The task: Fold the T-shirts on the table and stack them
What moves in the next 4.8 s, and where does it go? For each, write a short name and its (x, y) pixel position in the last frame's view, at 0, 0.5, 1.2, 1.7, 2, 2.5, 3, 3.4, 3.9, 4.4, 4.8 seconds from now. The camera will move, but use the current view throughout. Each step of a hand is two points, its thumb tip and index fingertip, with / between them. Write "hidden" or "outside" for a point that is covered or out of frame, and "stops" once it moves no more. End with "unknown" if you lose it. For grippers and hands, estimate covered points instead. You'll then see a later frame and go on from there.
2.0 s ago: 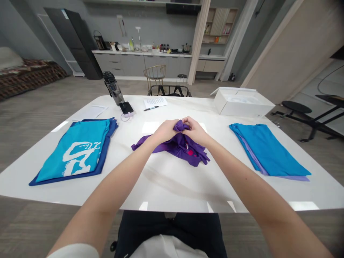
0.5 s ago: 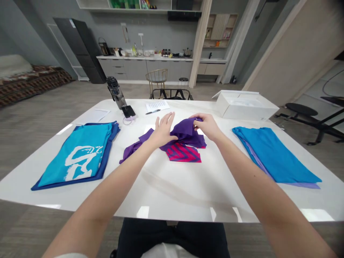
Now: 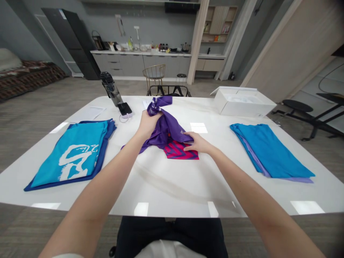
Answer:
purple T-shirt with pink striped sleeve: (164, 135) (165, 142) (167, 139) (163, 134) (163, 135) (168, 135) (195, 134) (176, 162) (174, 155) (174, 155) (172, 153)
left hand: (162, 113)/(162, 110) (152, 134)/(156, 118) (171, 119)/(171, 117) (164, 104)/(164, 107) (162, 106)/(161, 107) (150, 99)/(150, 97) unknown
right hand: (185, 147)/(183, 134) (189, 132)/(185, 132) (192, 131)/(191, 132) (181, 143)/(182, 138) (181, 139)/(185, 141) (213, 114)/(212, 116) unknown

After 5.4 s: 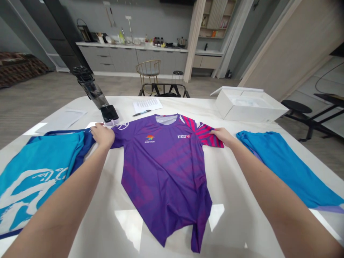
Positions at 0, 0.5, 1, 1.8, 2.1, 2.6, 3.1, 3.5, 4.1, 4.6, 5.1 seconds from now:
purple T-shirt with pink striped sleeve: (166, 168) (166, 174) (169, 172) (171, 172) (174, 170) (171, 168) (172, 161) (173, 163) (171, 159) (173, 183) (176, 183)
left hand: (111, 126)/(107, 123) (194, 136)/(196, 131) (204, 138)/(201, 132) (161, 125)/(155, 121) (166, 121)/(162, 118) (154, 116)/(152, 115) (156, 111)/(156, 112) (166, 123)/(164, 118) (179, 182)/(176, 167) (182, 242)/(179, 223) (167, 223)/(171, 218)
right hand: (209, 133)/(209, 135) (210, 125)/(206, 127) (225, 129)/(224, 125) (188, 124)/(191, 120) (194, 122)/(198, 117) (186, 116)/(189, 115) (184, 112)/(184, 112) (176, 123)/(177, 119) (180, 180)/(179, 165) (189, 232)/(188, 223) (208, 218)/(205, 208)

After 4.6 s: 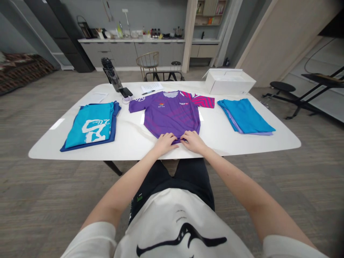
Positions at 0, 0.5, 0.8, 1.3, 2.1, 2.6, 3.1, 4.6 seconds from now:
purple T-shirt with pink striped sleeve: (172, 116) (173, 114) (173, 115) (175, 119) (177, 125) stops
left hand: (178, 143)/(176, 139) (170, 134)/(172, 135) (169, 140)/(170, 136) (150, 142)/(156, 137) (159, 149)/(157, 140) (163, 135)/(161, 128) (165, 126)/(162, 120) (164, 97)/(161, 95)
right hand: (181, 139)/(181, 139) (192, 136)/(191, 134) (199, 137)/(196, 135) (218, 143)/(212, 140) (197, 149)/(197, 142) (191, 133)/(191, 126) (187, 126)/(187, 120) (180, 95)/(183, 94)

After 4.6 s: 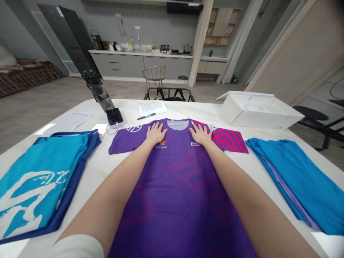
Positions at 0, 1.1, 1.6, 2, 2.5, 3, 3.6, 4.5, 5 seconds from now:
purple T-shirt with pink striped sleeve: (179, 179) (179, 179) (179, 179) (179, 179) (179, 179) (184, 182) (185, 174) (184, 184) (179, 182)
left hand: (167, 129)/(162, 124) (175, 143)/(172, 135) (179, 188)/(178, 170) (182, 245)/(183, 210) (180, 235)/(177, 202) (198, 140)/(198, 137) (204, 125)/(202, 124) (186, 114)/(194, 121) (179, 141)/(173, 139)
right hand: (190, 128)/(194, 125) (186, 140)/(189, 133) (186, 181)/(190, 163) (194, 220)/(198, 193) (206, 221)/(207, 196) (237, 135)/(234, 135) (234, 131)/(234, 131) (183, 108)/(184, 110) (198, 130)/(193, 127)

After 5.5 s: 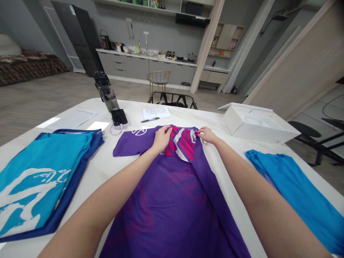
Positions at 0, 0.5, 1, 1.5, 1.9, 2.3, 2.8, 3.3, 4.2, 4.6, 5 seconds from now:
purple T-shirt with pink striped sleeve: (173, 186) (169, 185) (171, 198) (170, 215) (174, 223) (175, 246) (165, 250) (165, 231) (166, 201) (167, 185) (167, 181)
left hand: (171, 129)/(173, 130) (161, 131)/(160, 126) (175, 156)/(179, 149) (195, 187)/(198, 185) (201, 202)/(202, 198) (198, 212)/(204, 210) (186, 244)/(189, 241) (190, 244)/(188, 227) (165, 140)/(166, 136) (163, 134)/(163, 133) (162, 131)/(163, 133)
right hand: (198, 133)/(197, 134) (193, 132)/(196, 128) (191, 157)/(192, 151) (220, 237)/(222, 232) outside outside outside outside (193, 145)/(191, 142) (193, 133)/(194, 133) (191, 133)/(192, 134)

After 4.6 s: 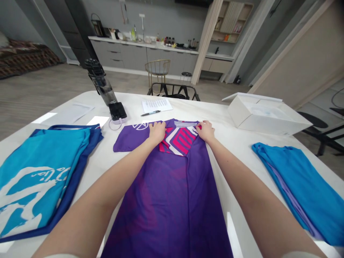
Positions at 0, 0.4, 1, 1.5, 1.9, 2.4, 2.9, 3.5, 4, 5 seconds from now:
purple T-shirt with pink striped sleeve: (171, 179) (171, 176) (170, 177) (167, 174) (167, 175) (174, 184) (173, 179) (179, 179) (179, 181) (179, 200)
left hand: (165, 128)/(165, 126) (164, 125)/(165, 127) (146, 125)/(148, 123) (134, 129)/(133, 128) (148, 115)/(144, 119) (171, 127)/(173, 125) (163, 127)/(163, 126) (170, 122)/(168, 122) (171, 126)/(172, 121) (160, 199)/(161, 187)
right hand: (197, 126)/(197, 127) (195, 127)/(196, 127) (181, 123)/(182, 122) (153, 124)/(151, 123) (156, 119)/(156, 118) (183, 129)/(187, 137) (184, 132)/(184, 135) (195, 131)/(199, 134) (198, 136)/(202, 131) (177, 199)/(175, 186)

